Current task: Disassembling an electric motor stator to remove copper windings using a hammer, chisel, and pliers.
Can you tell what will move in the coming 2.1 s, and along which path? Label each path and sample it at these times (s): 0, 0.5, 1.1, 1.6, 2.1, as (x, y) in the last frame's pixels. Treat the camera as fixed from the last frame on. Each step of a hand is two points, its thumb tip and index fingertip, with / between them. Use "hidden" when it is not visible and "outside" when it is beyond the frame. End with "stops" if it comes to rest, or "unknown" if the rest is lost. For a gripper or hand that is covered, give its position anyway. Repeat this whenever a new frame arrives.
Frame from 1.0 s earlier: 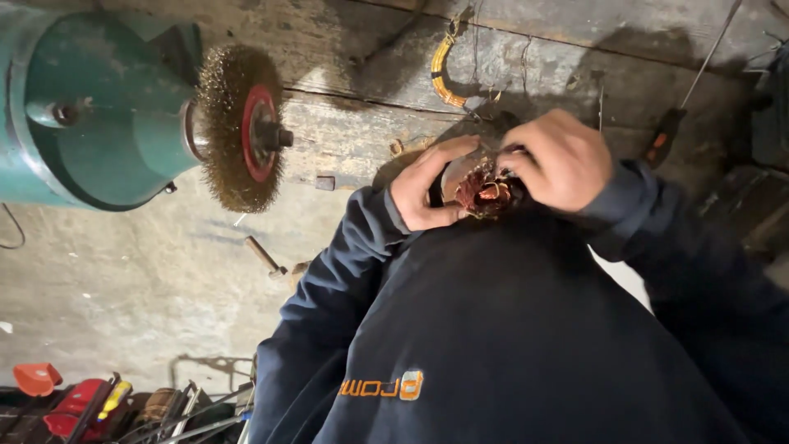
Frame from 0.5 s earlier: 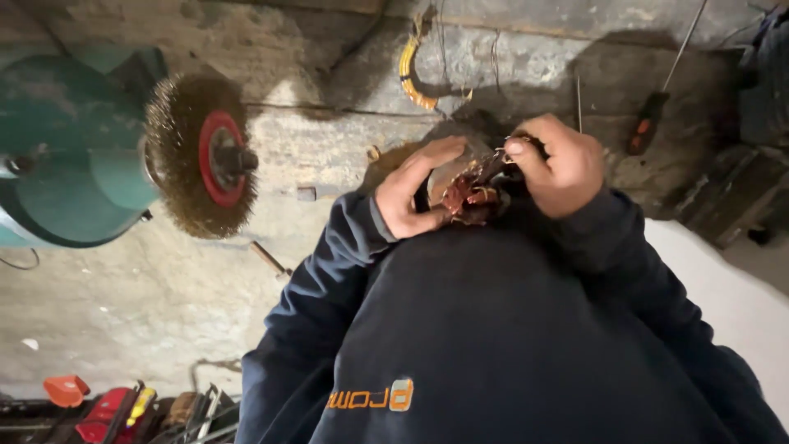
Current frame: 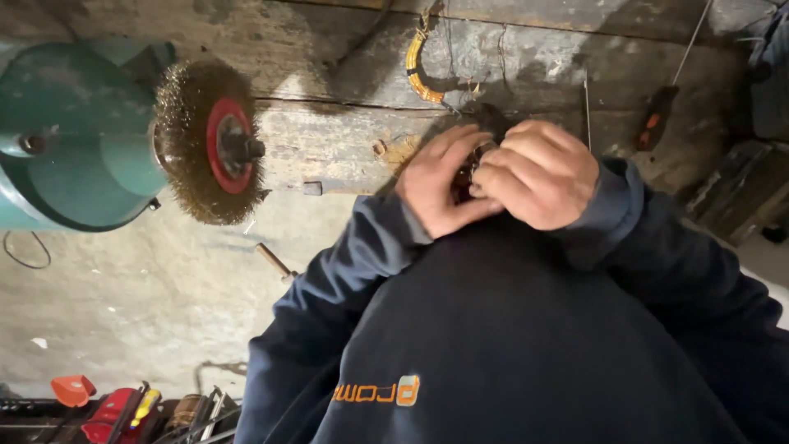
motor stator with copper windings: (469, 176) (479, 192) (475, 208) (483, 209) (487, 205)
dark copper wire bundle with string: (482, 154) (507, 136) (512, 144) stops
left hand: (490, 206)/(482, 134) (484, 212)/(463, 128) (466, 220)/(456, 192) (465, 225)/(472, 203) (462, 215)/(461, 210)
right hand: (483, 187)/(486, 170) (495, 121)/(507, 112) (484, 204)/(491, 179) (488, 190)/(498, 179) (494, 182)/(502, 167)

